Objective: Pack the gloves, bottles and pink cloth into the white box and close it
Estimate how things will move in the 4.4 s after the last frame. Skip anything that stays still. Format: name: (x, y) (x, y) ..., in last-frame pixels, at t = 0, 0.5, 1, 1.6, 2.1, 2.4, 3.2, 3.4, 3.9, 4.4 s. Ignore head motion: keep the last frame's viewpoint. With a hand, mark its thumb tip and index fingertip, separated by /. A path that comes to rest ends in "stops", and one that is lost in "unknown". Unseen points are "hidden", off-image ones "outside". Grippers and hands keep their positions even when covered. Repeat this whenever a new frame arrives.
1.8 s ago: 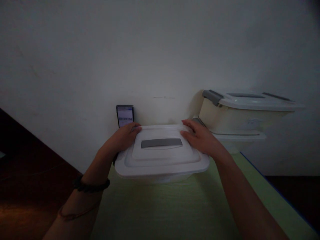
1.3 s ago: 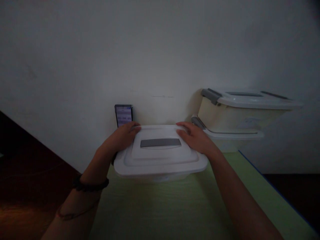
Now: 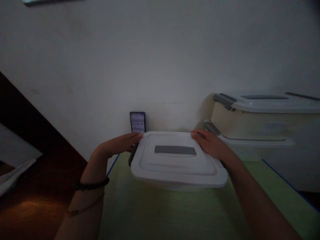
left hand: (144, 136)/(147, 140) (148, 137)/(150, 142) (150, 132)/(151, 139) (149, 131)/(149, 137) (149, 139)/(147, 139) (152, 140)/(148, 139) (150, 138)/(150, 140) (150, 139)/(150, 139) (150, 139)/(151, 134) (143, 140)/(148, 135)

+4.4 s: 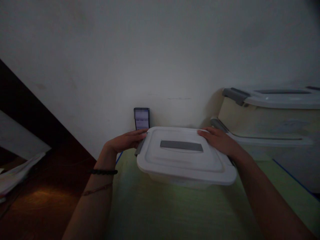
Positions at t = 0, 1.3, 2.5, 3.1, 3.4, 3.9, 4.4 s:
white lidded box with grey handle and latches: (183, 155) (184, 155) (177, 150) stops
left hand: (148, 136)/(153, 131) (152, 137)/(154, 131) (178, 142)/(176, 133) (175, 141)/(177, 136) stops
right hand: (199, 131)/(197, 136) (199, 131)/(197, 137) (203, 134)/(205, 144) (210, 138)/(216, 151) (209, 139)/(214, 149) (208, 138)/(210, 144) (209, 139)/(210, 148)

